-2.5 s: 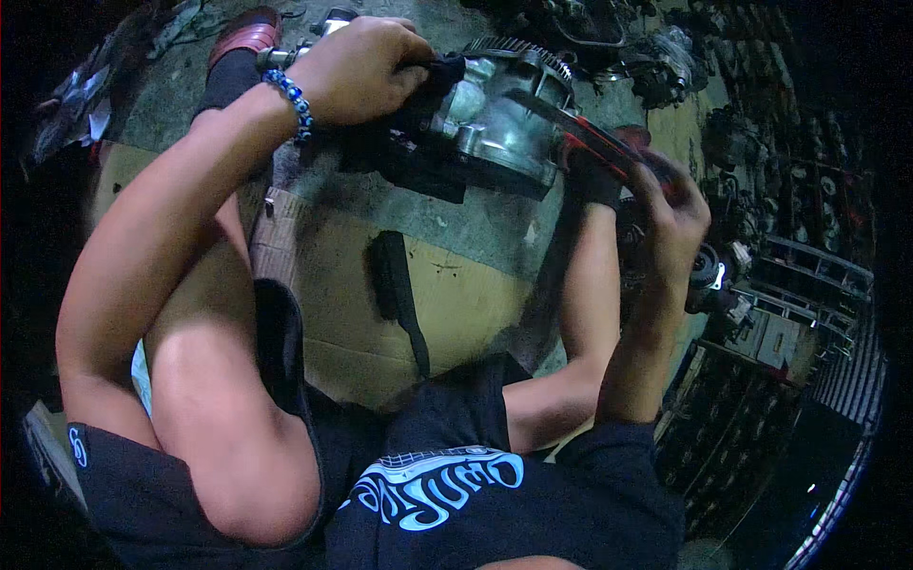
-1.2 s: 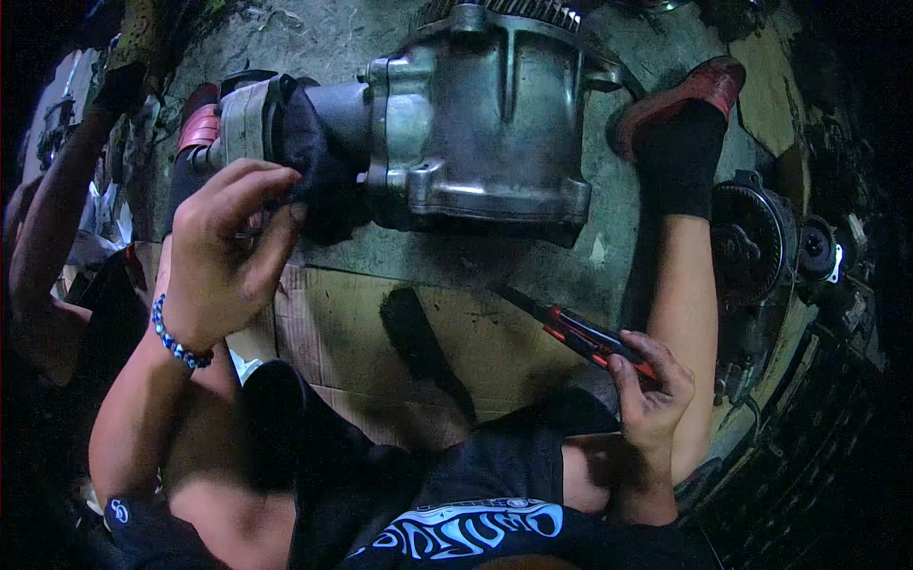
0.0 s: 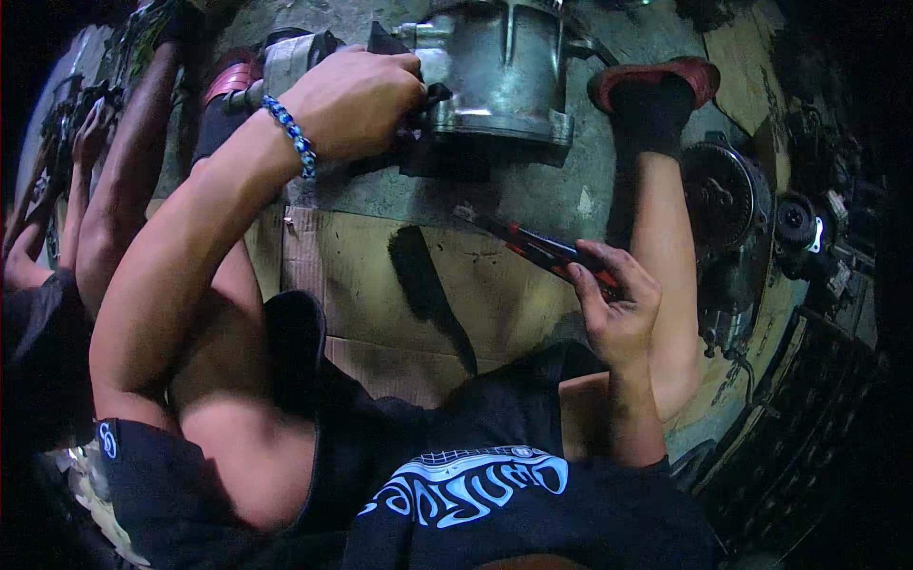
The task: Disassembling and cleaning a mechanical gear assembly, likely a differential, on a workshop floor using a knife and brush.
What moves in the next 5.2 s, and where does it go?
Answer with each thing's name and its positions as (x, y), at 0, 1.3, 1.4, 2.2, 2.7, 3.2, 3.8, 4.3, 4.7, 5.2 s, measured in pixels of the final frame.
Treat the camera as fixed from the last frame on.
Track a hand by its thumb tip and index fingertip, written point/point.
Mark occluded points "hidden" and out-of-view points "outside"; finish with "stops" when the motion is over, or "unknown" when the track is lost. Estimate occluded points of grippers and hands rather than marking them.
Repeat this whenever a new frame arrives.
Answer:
red and black utility knife: (545, 252) (561, 36) (542, 51) (552, 72) (611, 235) (571, 251) (549, 243) (541, 242) (513, 255) (530, 249)
black cloth rag: (414, 103) (345, 113) (357, 111) (367, 106) (375, 97) (426, 104) (434, 122) (435, 133) (406, 115) (413, 212)
left hand: (393, 113)/(405, 102) (313, 117)/(311, 114) (326, 111)/(321, 109) (331, 95)/(342, 85) (361, 62)/(367, 44) (410, 99)/(437, 82) (430, 109)/(431, 101) (430, 110)/(437, 92) (396, 111)/(397, 101) (386, 253)/(390, 239)
right hand: (576, 267)/(585, 245) outside (596, 11)/(586, 1) (616, 61)/(611, 42) (653, 269)/(659, 252) (594, 264)/(602, 249) (584, 258)/(586, 244) (566, 260)/(574, 240) (535, 288)/(545, 267) (527, 284)/(544, 266)

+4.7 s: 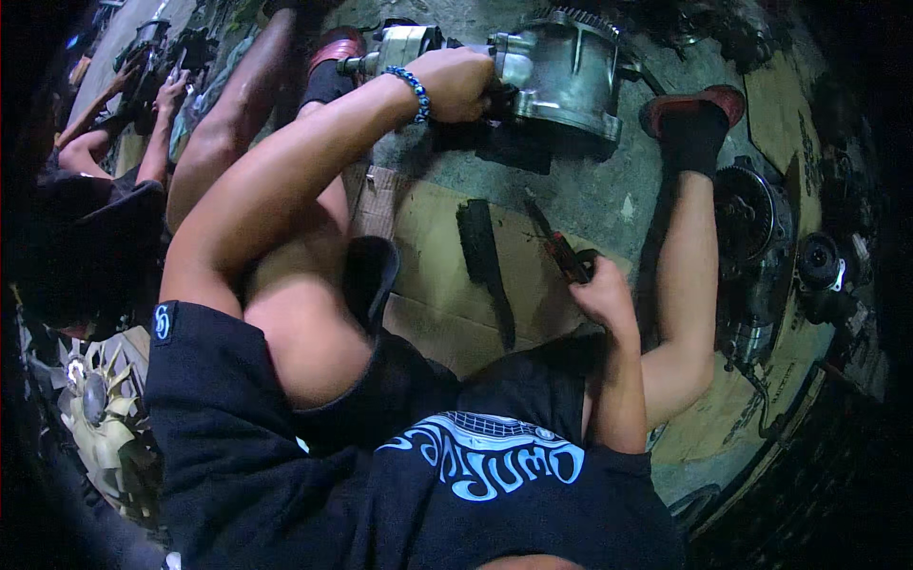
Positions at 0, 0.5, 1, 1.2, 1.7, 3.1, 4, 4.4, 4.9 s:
red and black utility knife: (559, 248) (574, 247) (613, 234) (603, 198) (590, 173) (626, 212) stops
black cloth rag: (488, 105) (486, 178) (418, 167) (420, 164) (445, 150) (561, 107) (540, 85) (558, 94) (567, 90)
left hand: (481, 100)/(482, 94) (457, 210)/(461, 201) (408, 174)/(415, 166) (397, 152)/(399, 147) (437, 130)/(448, 117) (587, 48)/(583, 28) (562, 16)/(553, 9) (521, 32)/(565, 2) (579, 13)/outside
right hand: (575, 280)/(586, 264) (568, 278)/(584, 265) (590, 264)/(608, 244) (583, 226)/(614, 183) (576, 215)/(602, 172) (612, 237)/(627, 216) stops

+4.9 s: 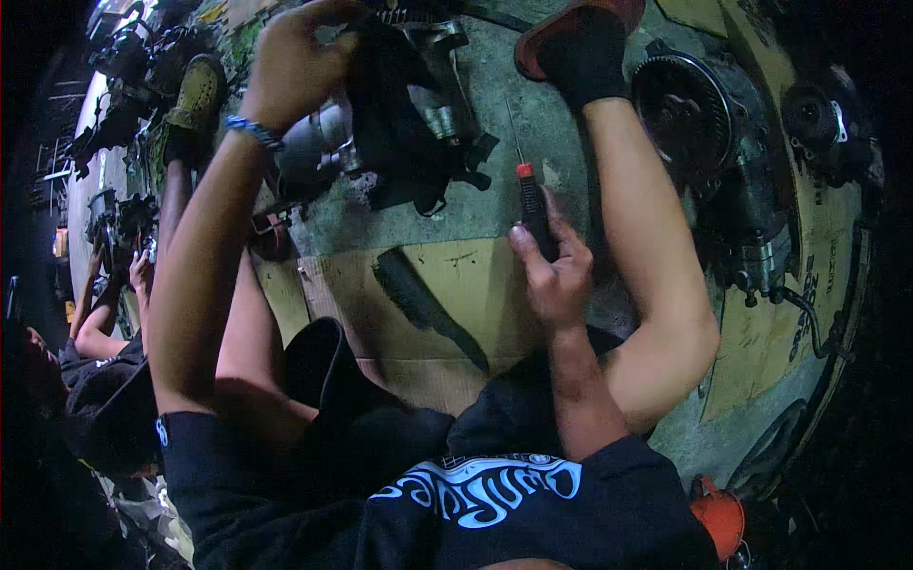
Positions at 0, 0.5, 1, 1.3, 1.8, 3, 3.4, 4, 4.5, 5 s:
black cloth rag: (392, 107) (284, 107) (327, 121) (358, 101) (366, 112) (387, 55) (393, 106) (371, 117) (382, 127) (360, 93)
left hand: (347, 28)/(350, 2) (163, 69)/(170, 41) (338, 37)/(298, 24) (352, 33)/(314, 20) (362, 39)/(301, 45) (394, 49)/(365, 51) (386, 38)/(366, 38) (385, 29)/(360, 26) (410, 75)/(376, 66) (364, 30)/(364, 21)

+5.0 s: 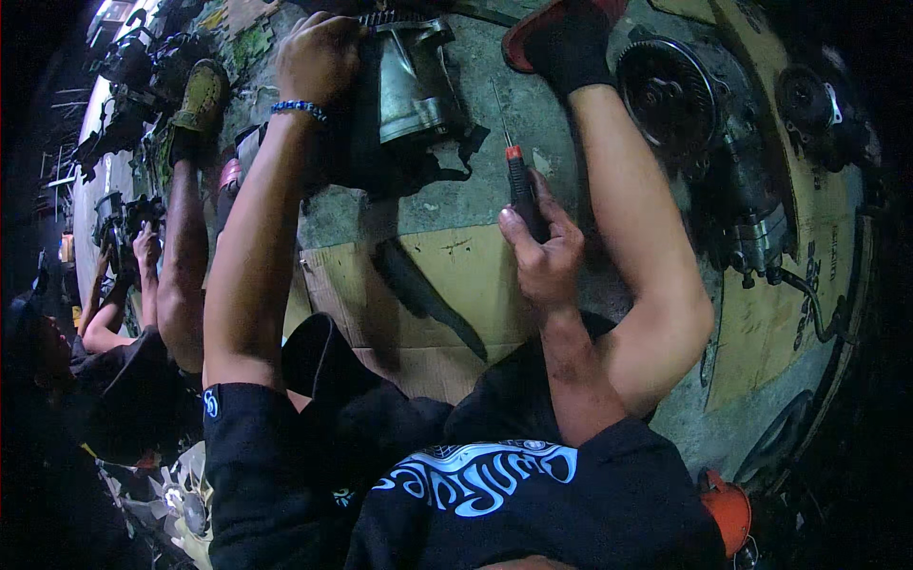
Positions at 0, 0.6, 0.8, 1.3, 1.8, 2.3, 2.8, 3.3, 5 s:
red and black utility knife: (516, 168) (503, 173) (485, 181) (495, 175) (497, 178) (499, 176) (501, 175) (511, 171) (510, 166)
black cloth rag: (354, 93) (366, 110) (368, 104) (375, 57) (376, 65) (408, 126) (411, 154) (340, 175) (405, 153)
left hand: (356, 33)/(356, 24) (398, 38)/(393, 28) (407, 32)/(408, 27) (398, 70)/(395, 39) (408, 90)/(403, 59) (411, 63)/(396, 56) (405, 119)/(400, 103) (313, 158)/(328, 135) (411, 63)/(315, 39)
right hand: (505, 212)/(525, 174) (495, 217)/(513, 175) (479, 227)/(491, 181) (485, 218)/(505, 178) (485, 221)/(504, 182) (489, 221)/(508, 179) (491, 218)/(508, 178) (499, 215)/(515, 176) (495, 214)/(518, 175)

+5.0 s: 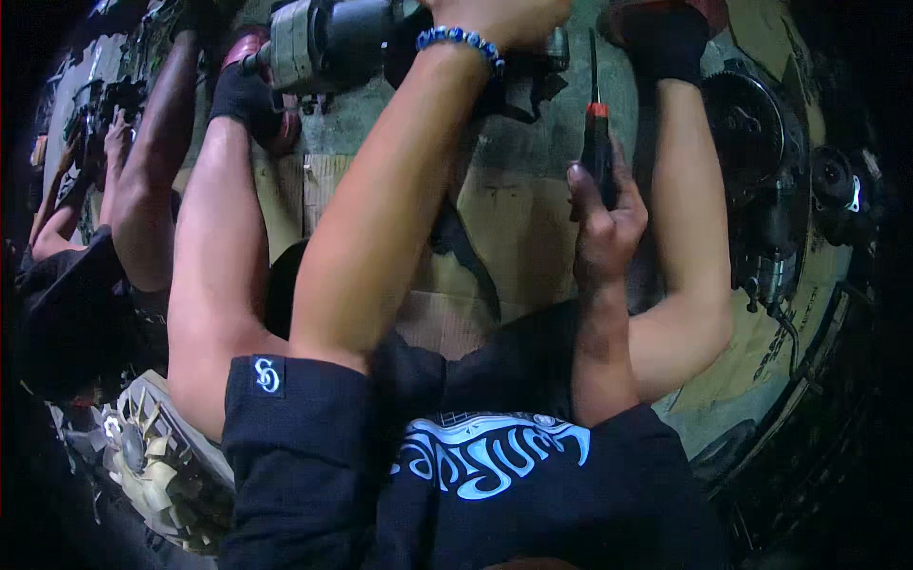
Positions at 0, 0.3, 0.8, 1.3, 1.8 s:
red and black utility knife: (596, 128) (612, 127) (612, 128) (634, 131) (631, 134)
black cloth rag: (492, 74) (463, 59) (497, 15) (502, 27) (539, 61)
left hand: outside (491, 8)/outside outside outside (555, 37)/(572, 8)
right hand: (571, 169)/(596, 139) (591, 168)/(611, 135) (592, 164)/(613, 133) (613, 165)/(630, 135) (606, 163)/(622, 137)

